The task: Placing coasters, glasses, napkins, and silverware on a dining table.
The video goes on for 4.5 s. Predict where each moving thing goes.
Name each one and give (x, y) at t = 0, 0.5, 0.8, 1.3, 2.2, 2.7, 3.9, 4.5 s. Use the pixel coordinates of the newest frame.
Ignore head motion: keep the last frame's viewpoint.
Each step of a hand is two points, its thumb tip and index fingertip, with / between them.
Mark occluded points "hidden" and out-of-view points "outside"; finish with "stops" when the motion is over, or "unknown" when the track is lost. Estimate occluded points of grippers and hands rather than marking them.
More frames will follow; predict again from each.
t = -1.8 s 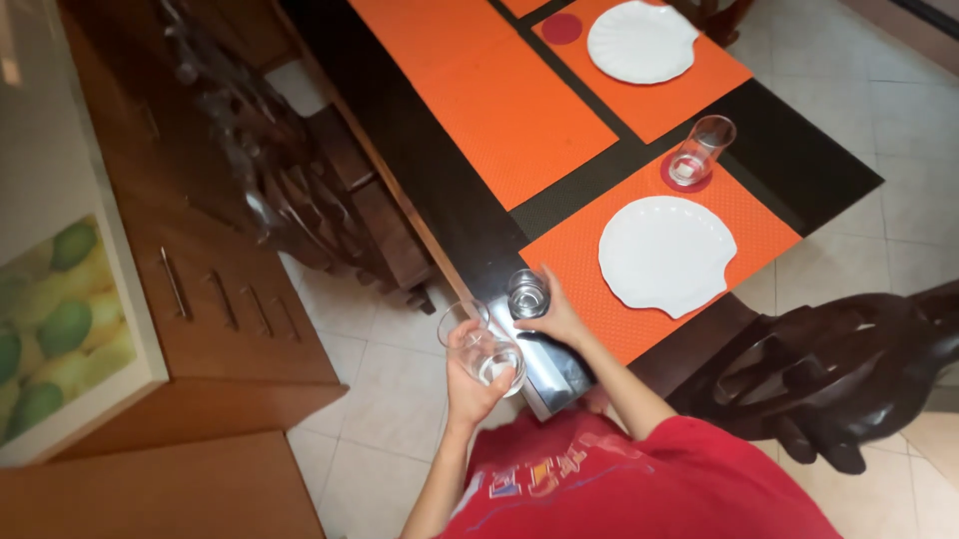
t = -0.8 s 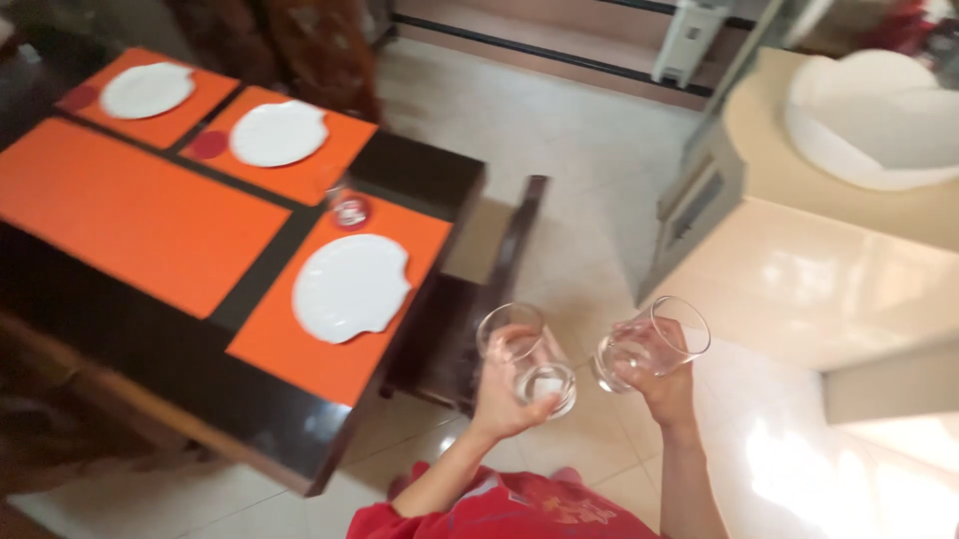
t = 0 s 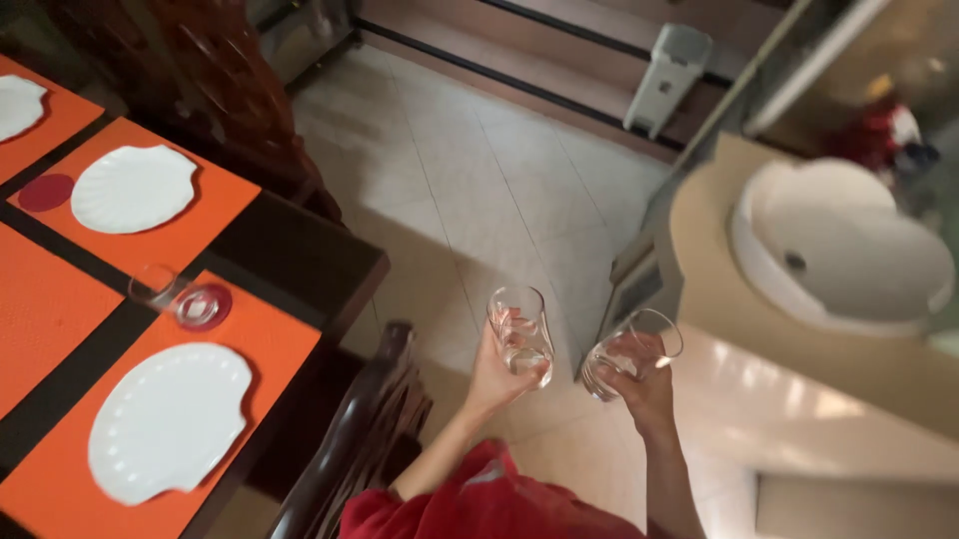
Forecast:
clear drinking glass: (629, 355) (598, 154) (517, 85) (396, 26) (134, 113) (97, 168) (86, 138) (86, 138)
clear drinking glass: (521, 335) (512, 172) (448, 133) (344, 73) (200, 175) (156, 184) (73, 84) outside
left hand: (548, 366)/(517, 312) (541, 180)/(504, 158) (480, 123)/(439, 114) (365, 56)/(326, 55) (201, 137)/(175, 165) (154, 147)/(129, 178) (83, 58)/(43, 70) (50, 133)/(44, 147)
right hand: (601, 371)/(624, 337) (584, 178)/(589, 156) (509, 111)/(506, 88) (395, 53)/(389, 34) (149, 131)/(119, 116) (109, 181)/(81, 169) (98, 80)/(47, 67) outside

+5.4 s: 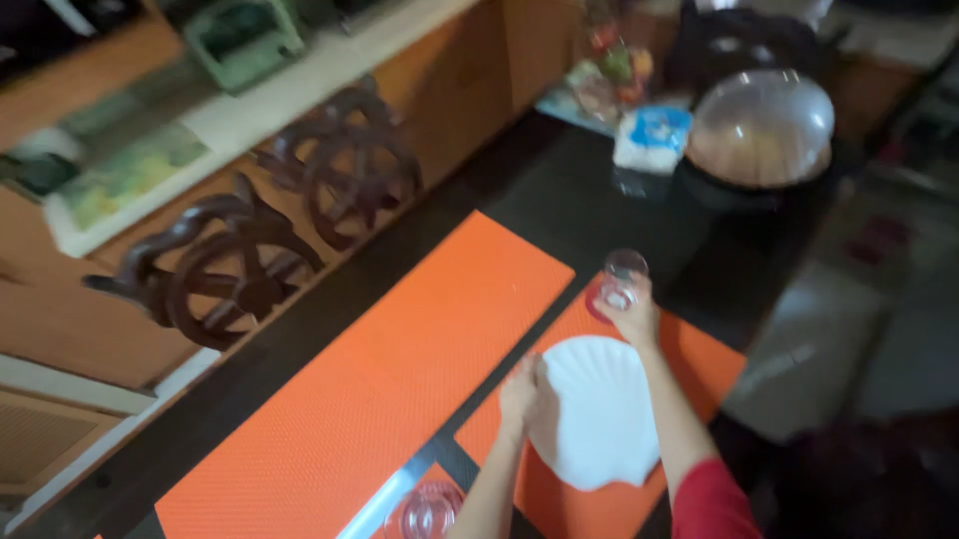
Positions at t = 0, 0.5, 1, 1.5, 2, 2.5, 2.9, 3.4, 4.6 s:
clear drinking glass: (622, 283) (626, 282) (650, 324) stops
left hand: (533, 374)/(535, 354) (536, 376)/(540, 356) (550, 373)/(534, 348) outside outside outside outside outside outside
right hand: (594, 302)/(629, 275) (601, 311)/(636, 276) (612, 348)/(674, 323) (597, 472)/(595, 484) outside outside outside outside outside

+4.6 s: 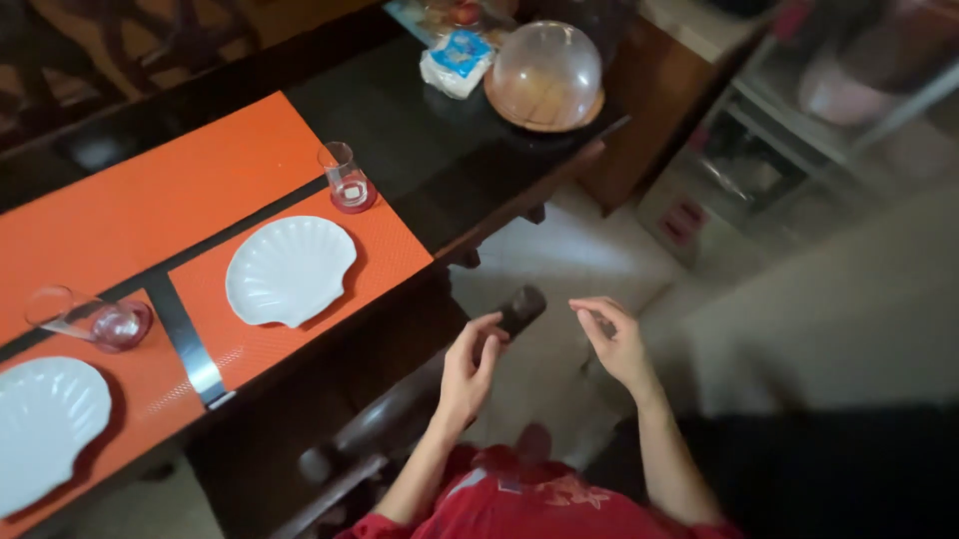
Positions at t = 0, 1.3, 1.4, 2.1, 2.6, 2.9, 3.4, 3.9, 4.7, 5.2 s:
white paper napkin: hidden hidden hidden hidden hidden (468, 79) (470, 69) (470, 167) (431, 360) (357, 460)
left hand: (494, 338)/(498, 319) (484, 120)/(469, 114) (470, 113)/(450, 109) (459, 108)/(441, 113) (459, 109)/(438, 113) (457, 109)/(437, 112) (424, 112)/(447, 105) (446, 189)/(415, 205) (405, 391)/(394, 348) (318, 506)/(310, 447)
right hand: (581, 313)/(574, 303) (459, 91)/(444, 85) (453, 95)/(446, 89) (463, 91)/(459, 93) (461, 83)/(457, 87) (474, 69)/(469, 70) (483, 63)/(475, 60) (477, 154)/(473, 150) (456, 362)/(446, 352) (357, 432)/(334, 426)

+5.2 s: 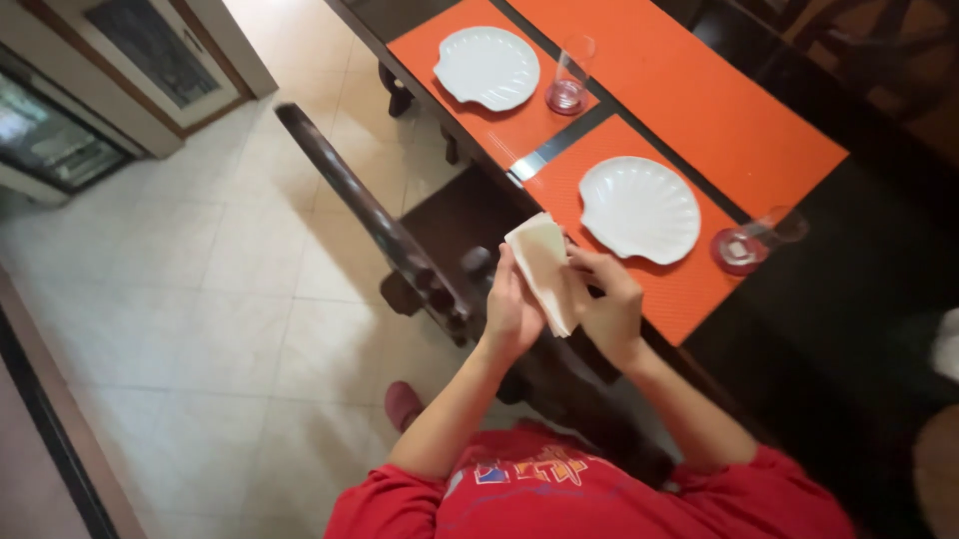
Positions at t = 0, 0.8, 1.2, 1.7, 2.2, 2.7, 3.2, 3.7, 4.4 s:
white paper napkin: (545, 269) (377, 58) (396, 2) (502, 50) (535, 99) (569, 95) (572, 83) (533, 16) (533, 16)
white paper napkin: (539, 273) (404, 99) (412, 45) (418, 33) (450, 49) (469, 60) (483, 16) (481, 21) (459, 4)
left hand: (501, 244)/(547, 230) (382, 70)/(424, 80) (414, 34)/(434, 39) (416, 15)/(438, 28) (455, 40)/(463, 45) (486, 33)/(492, 50) (484, 3)/(497, 23) (485, 3)/(496, 23) outside/(467, 6)
right hand: (565, 268)/(573, 244) (447, 97)/(449, 97) (455, 49)/(459, 51) (540, 106)/(561, 95) (558, 156)/(571, 154) (580, 156)/(589, 149) (582, 151)/(590, 145) (488, 19)/(492, 22) (471, 26)/(473, 30)

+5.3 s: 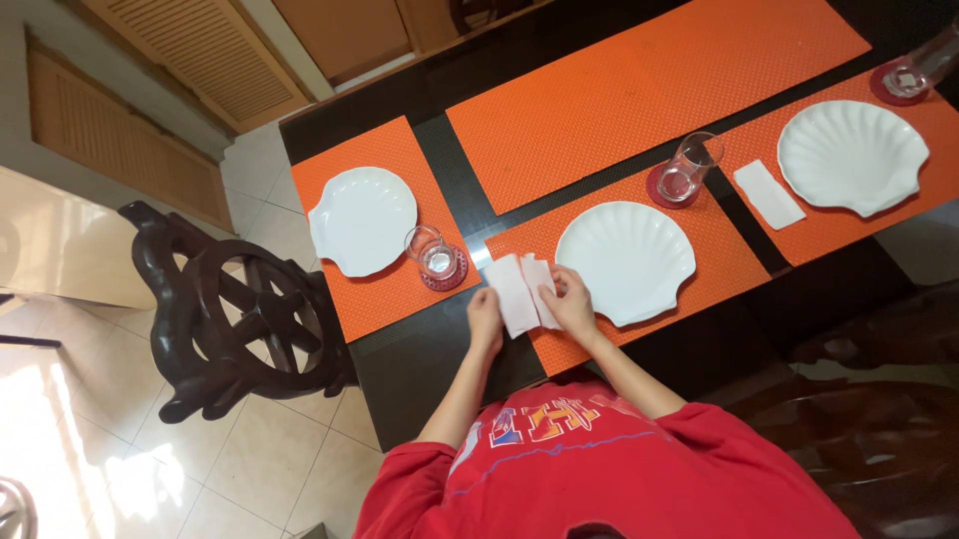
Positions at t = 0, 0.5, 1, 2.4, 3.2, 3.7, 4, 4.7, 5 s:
white paper napkin: (542, 290) (528, 287) (519, 292) (506, 281) (510, 296) (514, 312) (481, 225) stops
white paper napkin: (511, 295) (472, 324) (500, 305) (485, 323) (485, 325) (480, 341) (446, 376) (127, 475) (60, 401)
left hand: (493, 287)/(501, 288) (456, 294)/(476, 299) (497, 296)/(508, 299) (491, 291)/(483, 284) (487, 298)/(479, 285) (463, 308)/(457, 303) (441, 340)/(435, 331) (212, 474)/(212, 468) (150, 406)/(139, 382)
right hand: (540, 284)/(544, 278) (527, 283)/(534, 280) (521, 300)/(532, 280) (511, 265)/(511, 256) (515, 279)/(517, 267) (512, 293)/(507, 267) (451, 347)/(450, 336) (220, 437)/(220, 404) (178, 373)/(180, 341)

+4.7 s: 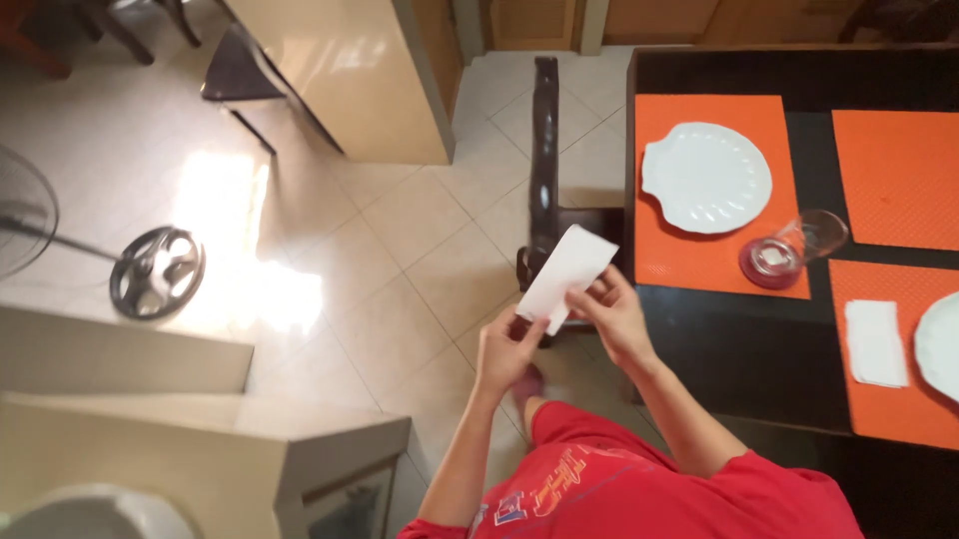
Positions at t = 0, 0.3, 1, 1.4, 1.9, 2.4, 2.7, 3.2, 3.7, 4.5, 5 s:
white paper napkin: (566, 279) (548, 188) outside (644, 46) (703, 85) (749, 102) (807, 101) hidden hidden hidden hidden
left hand: (545, 321)/(538, 316) (531, 235)/(526, 211) (550, 21)/outside (633, 84)/(649, 70) (685, 119)/(705, 112) (721, 144)/(744, 128) (766, 107)/(779, 89) outside outside outside outside
right hand: (573, 293)/(576, 266) (561, 220)/(570, 194) (563, 85)/(596, 52) (589, 106)/(602, 104) (648, 135)/(670, 136) (687, 150)/(712, 145) (740, 94)/(752, 84) outside outside outside outside

